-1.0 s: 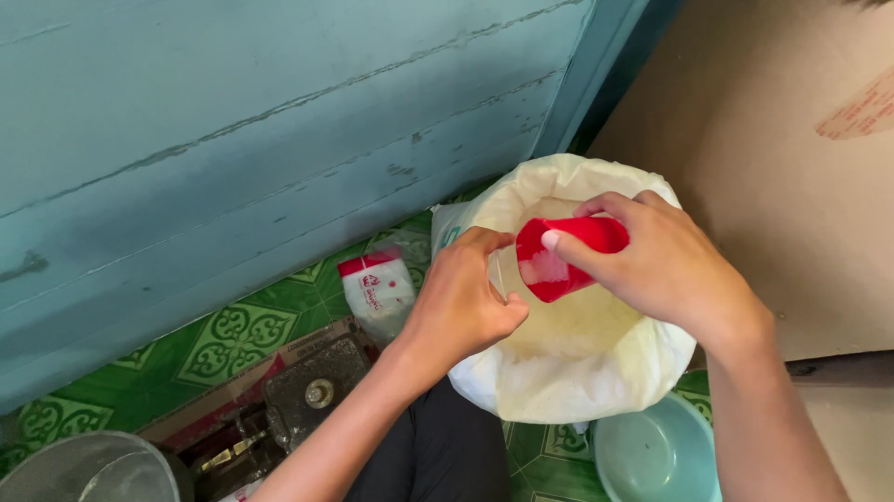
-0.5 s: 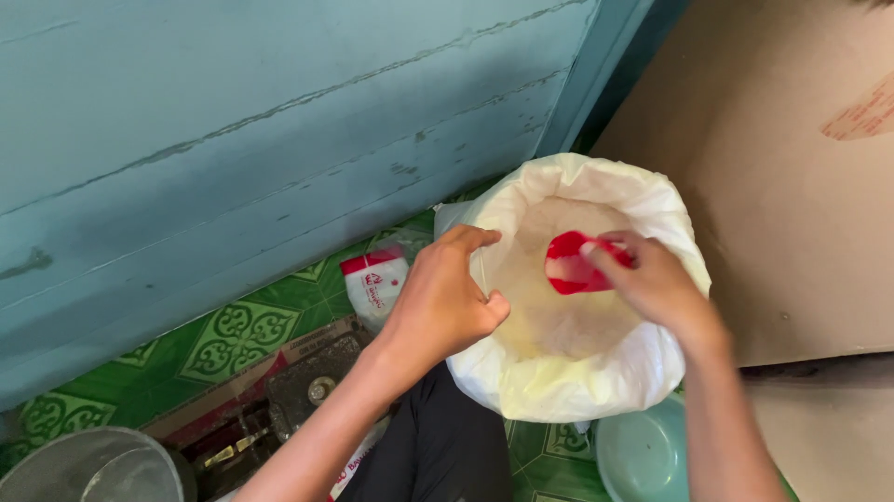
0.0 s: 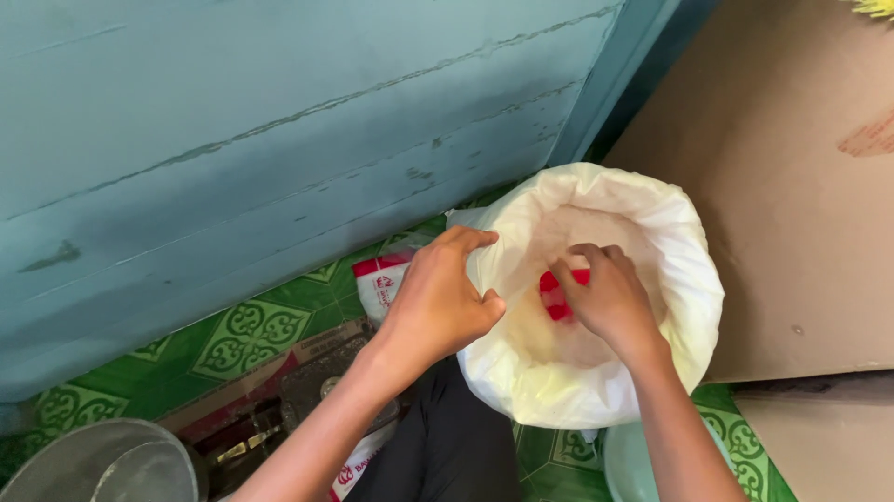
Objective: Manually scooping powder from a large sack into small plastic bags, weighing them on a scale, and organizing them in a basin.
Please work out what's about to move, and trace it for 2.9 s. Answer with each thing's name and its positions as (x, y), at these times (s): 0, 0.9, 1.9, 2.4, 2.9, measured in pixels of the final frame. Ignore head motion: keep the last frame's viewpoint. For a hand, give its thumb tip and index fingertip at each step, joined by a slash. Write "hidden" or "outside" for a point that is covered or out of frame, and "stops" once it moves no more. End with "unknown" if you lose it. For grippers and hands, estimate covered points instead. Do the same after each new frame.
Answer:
red plastic scoop cup: (562, 293) (588, 288) (561, 286) (567, 277) (557, 285)
small clear plastic bag: (485, 269) (448, 282) (490, 290) (498, 291) (499, 292)
left hand: (490, 299)/(494, 241) (418, 287)/(432, 279) (459, 305)/(465, 262) (467, 305)/(471, 265) (471, 307)/(472, 264)
right hand: (556, 266)/(571, 257) (481, 274)/(492, 294) (549, 251)/(582, 250) (549, 289)/(588, 256) (545, 310)/(568, 262)

